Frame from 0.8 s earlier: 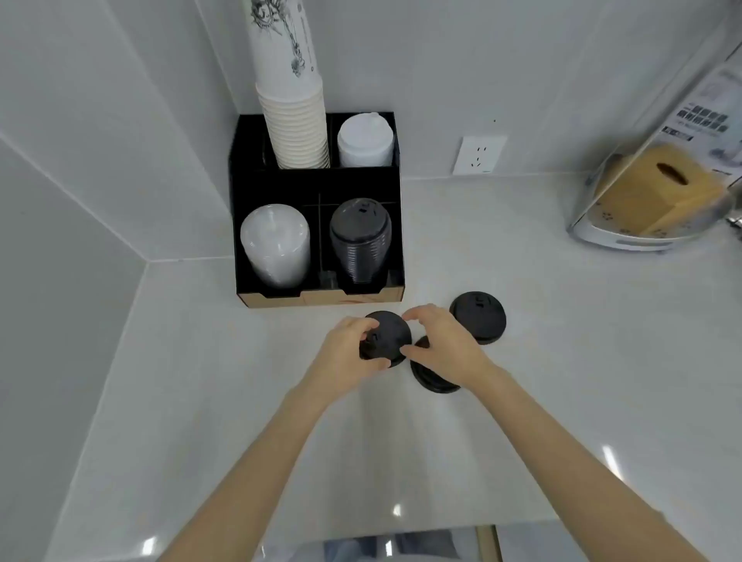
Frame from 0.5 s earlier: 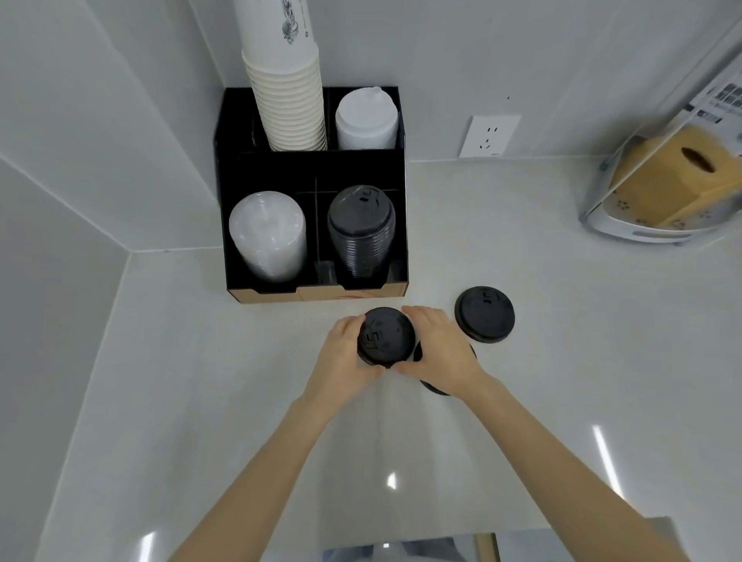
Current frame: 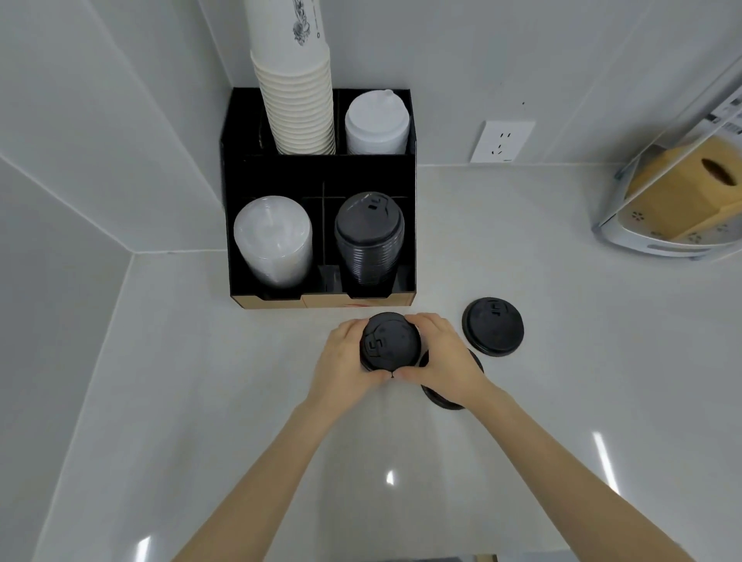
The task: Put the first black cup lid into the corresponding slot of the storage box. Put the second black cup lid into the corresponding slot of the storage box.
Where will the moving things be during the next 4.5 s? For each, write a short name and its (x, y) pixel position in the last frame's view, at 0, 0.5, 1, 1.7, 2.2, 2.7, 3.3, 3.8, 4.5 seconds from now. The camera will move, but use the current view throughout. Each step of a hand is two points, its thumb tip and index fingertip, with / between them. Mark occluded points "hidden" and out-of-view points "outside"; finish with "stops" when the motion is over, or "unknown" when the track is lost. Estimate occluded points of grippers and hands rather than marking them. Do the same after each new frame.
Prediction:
black cup lid: (390, 342) (375, 272) (367, 208) (370, 222) (368, 219) stops
black cup lid: (451, 380) (451, 380) (451, 380) (451, 380) (451, 380) (451, 380) (450, 372) (448, 366) (397, 247)
left hand: (392, 377)/(378, 323) (377, 310)/(351, 243) (371, 232)/(346, 180) (372, 241)/(351, 194) (369, 241)/(342, 191) (400, 279)/(387, 245) (440, 400)/(430, 344) (443, 395)/(434, 343) (394, 277)/(365, 215)
right hand: (393, 374)/(399, 319) (382, 309)/(390, 242) (374, 230)/(385, 172) (377, 242)/(388, 192) (377, 243)/(393, 186) (428, 271)/(424, 254) (456, 407)/(461, 344) (458, 399)/(460, 336) (407, 281)/(412, 207)

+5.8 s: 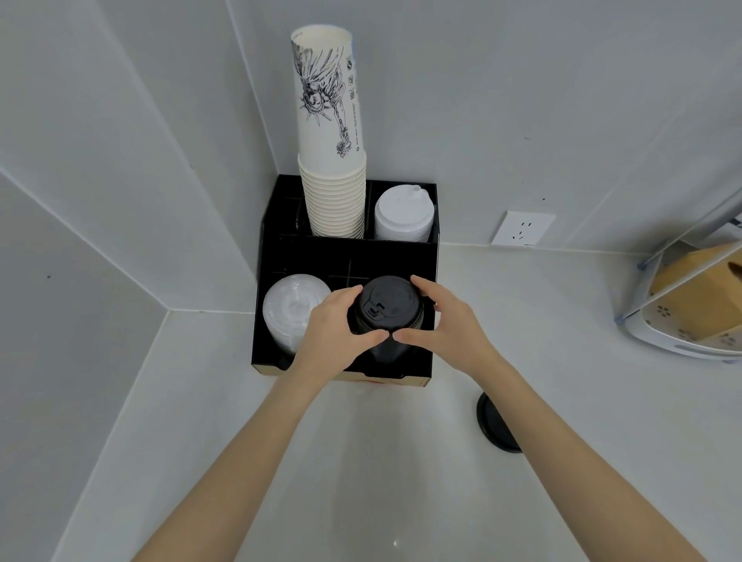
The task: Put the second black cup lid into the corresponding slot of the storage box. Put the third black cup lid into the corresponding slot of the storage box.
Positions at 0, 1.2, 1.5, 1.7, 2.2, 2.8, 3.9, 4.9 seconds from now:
black cup lid: (390, 302) (374, 296) (374, 296) (374, 296) (374, 296) hidden hidden hidden
black cup lid: (502, 423) (513, 419) (511, 419) (512, 409) (474, 350) (390, 300) stops
left hand: (387, 329)/(367, 280) (501, 447)/(493, 389) (502, 448)/(494, 395) (502, 438)/(494, 384) (471, 385)/(458, 323) (386, 331)/(364, 278) (391, 333)/(375, 288) (391, 337)/(373, 290)
right hand: (395, 334)/(412, 275) (518, 459)/(536, 392) (514, 455)/(522, 395) (516, 445)/(523, 388) (479, 389)/(494, 322) (390, 337)/(407, 271) (407, 300)/(410, 276) (412, 305)/(413, 284)

